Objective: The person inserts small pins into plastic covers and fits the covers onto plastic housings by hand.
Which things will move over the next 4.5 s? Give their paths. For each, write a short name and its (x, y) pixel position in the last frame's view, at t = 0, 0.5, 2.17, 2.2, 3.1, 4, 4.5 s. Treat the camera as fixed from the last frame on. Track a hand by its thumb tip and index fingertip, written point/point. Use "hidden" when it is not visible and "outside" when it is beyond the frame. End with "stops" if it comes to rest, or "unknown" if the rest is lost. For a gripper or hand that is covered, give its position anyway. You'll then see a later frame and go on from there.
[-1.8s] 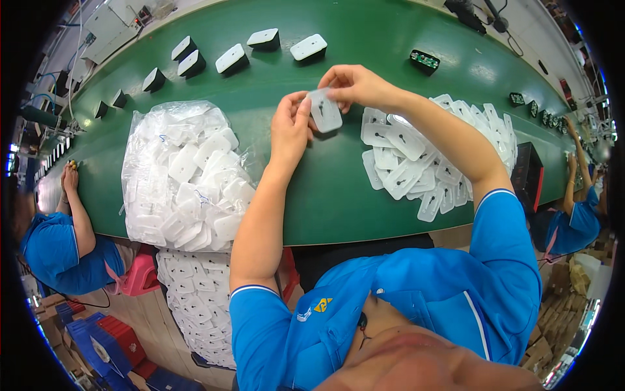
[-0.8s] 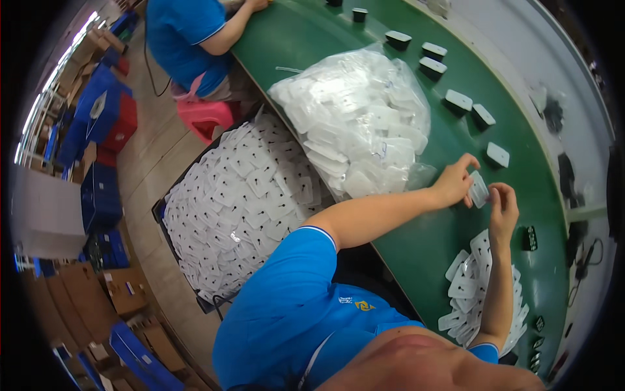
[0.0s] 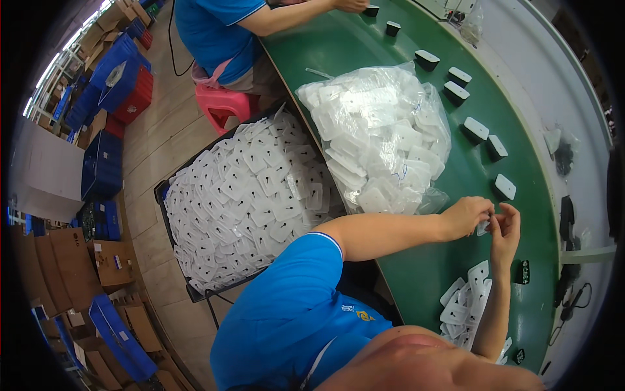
translucent white plastic cover: (483, 224) (482, 226) (493, 213) (493, 214) (466, 215) (474, 230) hidden
black plastic housing: (522, 272) (522, 272) (522, 272) (522, 272) (521, 256) (516, 245) (476, 225)
left hand: (486, 214)/(489, 214) (485, 217)/(484, 218) (487, 213)/(485, 209) (486, 214)/(485, 209) (470, 200)/(472, 198) (463, 227)/(491, 219) (467, 200)/(489, 199)
right hand: (494, 217)/(501, 205) (491, 219)/(490, 221) (500, 210)/(504, 218) (496, 214)/(501, 220) (515, 250)/(525, 249) (513, 249)/(522, 241) (480, 236)/(484, 218)

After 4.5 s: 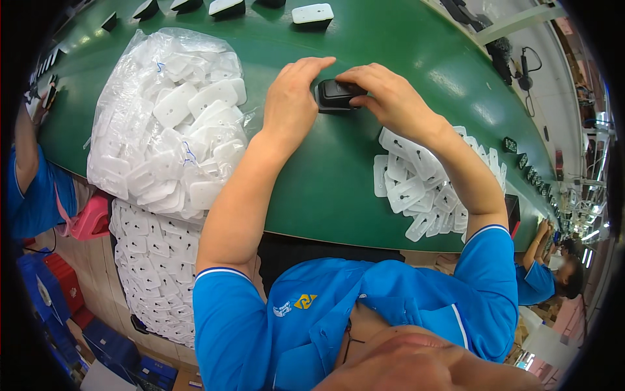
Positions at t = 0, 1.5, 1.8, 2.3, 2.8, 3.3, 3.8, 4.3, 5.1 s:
translucent white plastic cover: hidden (345, 81) (340, 80) (341, 76) (356, 37) (364, 33) stops
black plastic housing: (338, 95) (348, 90) (342, 90) (343, 85) (359, 49) (365, 44) stops
left hand: (306, 79)/(329, 55) (337, 77)/(333, 71) (335, 79)/(331, 76) (335, 76)/(332, 71) (336, 81)/(320, 61) (338, 81)/(327, 62) (339, 85)/(331, 65) (315, 81)/(314, 64) (297, 74)/(301, 69)
right hand: (359, 98)/(344, 77) (358, 58)/(341, 64) (355, 61)/(342, 61) (345, 73)/(342, 59) (358, 34)/(365, 26) (365, 29)/(374, 27) (243, 101)/(227, 83) (249, 78)/(245, 71) (504, 180)/(509, 174)

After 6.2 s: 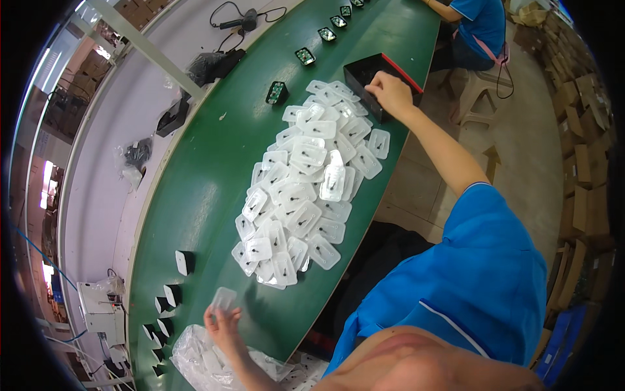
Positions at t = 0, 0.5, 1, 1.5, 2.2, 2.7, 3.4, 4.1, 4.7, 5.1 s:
translucent white plastic cover: (223, 302) (257, 310) (267, 304) (247, 310) (247, 308) (241, 307) (358, 294) (371, 296) (372, 297) (377, 298)
small black pin: hidden hidden hidden hidden hidden (371, 176) (365, 297) (375, 299) (375, 295) (378, 302)
left hand: (218, 309)/(214, 304) (251, 317)/(250, 309) (260, 312)/(259, 305) (248, 317)/(252, 319) (243, 316)/(239, 312) (240, 315)/(234, 309) (361, 306)/(358, 298) (372, 306)/(362, 298) stops
right hand: (367, 88)/(375, 88) (375, 80)/(383, 78) (377, 89)/(382, 87) (367, 86)/(372, 88) (371, 82)/(371, 80) (379, 181)/(378, 177) (365, 299)/(367, 296) (377, 299)/(381, 294) (373, 295)/(371, 283) (378, 299)/(377, 291)

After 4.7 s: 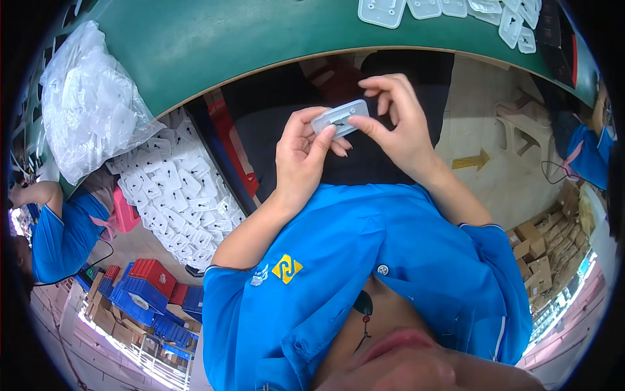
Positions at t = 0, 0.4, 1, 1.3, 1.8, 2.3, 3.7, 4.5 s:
translucent white plastic cover: (340, 118) (343, 125) outside outside outside outside hidden hidden
small black pin: (344, 120) (336, 130) outside outside outside hidden hidden hidden
translucent white plastic cover: hidden hidden hidden hidden hidden (287, 104) (347, 115) (349, 117)
left hand: (332, 128)/(330, 112) (331, 134)/(330, 115) outside (61, 75)/(57, 68) (65, 92)/(61, 88) (273, 114)/(272, 82) (341, 137)/(337, 115) (344, 132)/(342, 122)
right hand: (354, 119)/(367, 102) (349, 130)/(358, 118) (510, 55)/(503, 39) unknown

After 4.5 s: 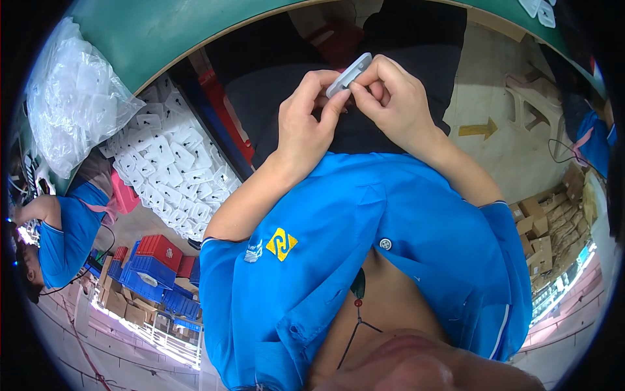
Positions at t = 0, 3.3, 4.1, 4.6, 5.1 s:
translucent white plastic cover: (349, 75) (323, 71) (348, 82) (336, 67) (346, 65)
small black pin: (349, 86) (365, 52) (342, 67) (336, 70) (342, 70)
left hand: (344, 92)/(340, 80) (306, 68)/(317, 52) (336, 72)/(338, 64) (324, 71)/(325, 53) (342, 75)/(334, 69)
right hand: (355, 90)/(367, 89) (390, 48)/(383, 47) (353, 73)/(358, 70) (352, 77)/(364, 78) (351, 75)/(364, 78)

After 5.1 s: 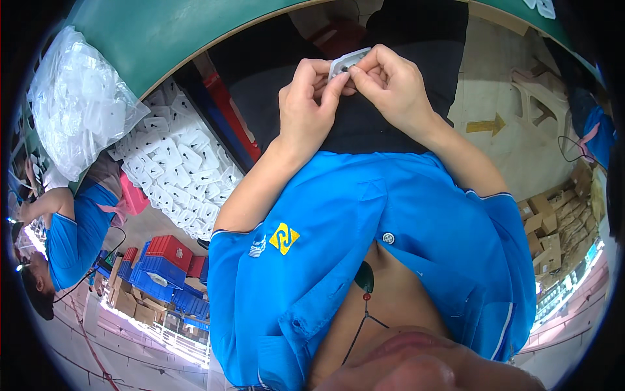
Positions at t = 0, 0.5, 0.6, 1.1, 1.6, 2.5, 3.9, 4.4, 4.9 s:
translucent white plastic cover: (349, 64) (347, 70) (349, 73) (346, 73) (344, 72) (347, 76) outside stops
small black pin: (345, 69) (343, 72) (345, 74) (340, 75) (339, 75) (340, 76) outside outside hidden
left hand: (343, 75)/(335, 69) (338, 71)/(334, 66) (340, 73)/(336, 67) (333, 72)/(331, 68) (330, 71)/(328, 66) (328, 79)/(332, 67) (55, 108)/(49, 106) (67, 82)/(62, 74) (72, 87)/(72, 68)
right hand: (353, 74)/(365, 77) (349, 76)/(357, 63) (350, 78)/(356, 69) (347, 77)/(352, 67) stops

